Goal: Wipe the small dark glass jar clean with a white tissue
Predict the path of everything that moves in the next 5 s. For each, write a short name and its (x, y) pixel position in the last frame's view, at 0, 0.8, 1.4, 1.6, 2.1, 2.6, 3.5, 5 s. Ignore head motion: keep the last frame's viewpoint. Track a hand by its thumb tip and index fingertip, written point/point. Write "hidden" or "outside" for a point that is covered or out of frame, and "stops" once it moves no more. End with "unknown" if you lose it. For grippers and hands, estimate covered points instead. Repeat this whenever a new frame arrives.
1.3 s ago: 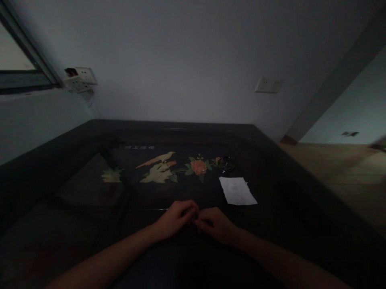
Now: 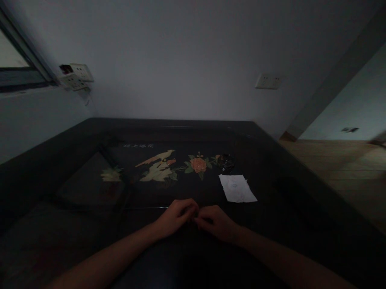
small dark glass jar: (227, 163) (227, 163) (227, 163) (227, 163) (227, 163) (227, 162) (197, 162) (153, 164)
white tissue: (238, 189) (238, 189) (238, 189) (238, 189) (238, 189) (239, 190) (235, 190) (147, 207)
left hand: (197, 208)/(197, 216) (197, 208)/(197, 216) (197, 206)/(199, 212) (200, 208)/(203, 213) (232, 200)/(239, 199) (232, 170)/(225, 152) (199, 169)/(193, 153) (154, 166)/(150, 156)
right hand: (195, 221)/(200, 231) (195, 220)/(199, 231) (197, 214)/(202, 226) (215, 191)/(216, 202) (247, 167)/(244, 168) (236, 178)/(236, 174) (235, 182)/(236, 179) (157, 208)/(156, 191)

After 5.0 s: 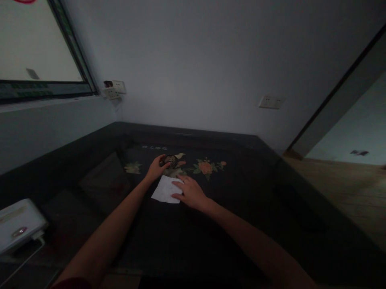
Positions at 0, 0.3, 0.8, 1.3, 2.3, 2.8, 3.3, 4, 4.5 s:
white tissue: (168, 189) (166, 186) (166, 184) (169, 182) (167, 180) stops
left hand: (170, 163)/(166, 155) (170, 163)/(168, 156) (169, 166)/(168, 156) (168, 180)/(172, 174) (200, 196)/(200, 201) (205, 212)/(204, 216) (205, 211)/(207, 217) stops
right hand: (173, 195)/(172, 182) (166, 196)/(165, 184) (163, 190)/(163, 179) (166, 188)/(164, 183) (211, 198)/(211, 206) (210, 206)/(212, 212) (210, 206)/(212, 212) (208, 203)/(212, 210) (208, 203)/(212, 210)

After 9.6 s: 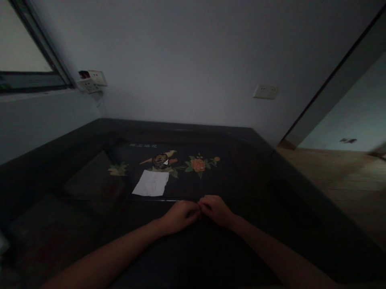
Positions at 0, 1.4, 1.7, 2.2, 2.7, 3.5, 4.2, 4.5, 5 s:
small dark glass jar: (161, 161) (161, 161) (161, 161) (161, 161) (161, 161) (164, 162) (194, 170) (196, 171) (192, 171)
white tissue: (151, 183) (151, 183) (151, 183) (151, 183) (152, 184) (165, 191) (201, 199) stops
left hand: (197, 215)/(200, 220) (197, 215)/(199, 220) (198, 213)/(199, 218) (157, 179)/(161, 177) (155, 183)/(158, 179) (167, 194)/(175, 184) (208, 212)/(214, 196) (202, 202)/(209, 197) (192, 177)/(186, 165)
right hand: (199, 205)/(202, 212) (199, 204)/(202, 211) (198, 203)/(203, 211) (190, 188)/(188, 191) (163, 171)/(168, 155) (162, 169)/(168, 156) (191, 178)/(193, 161) (195, 178)/(197, 162) (202, 196)/(207, 182)

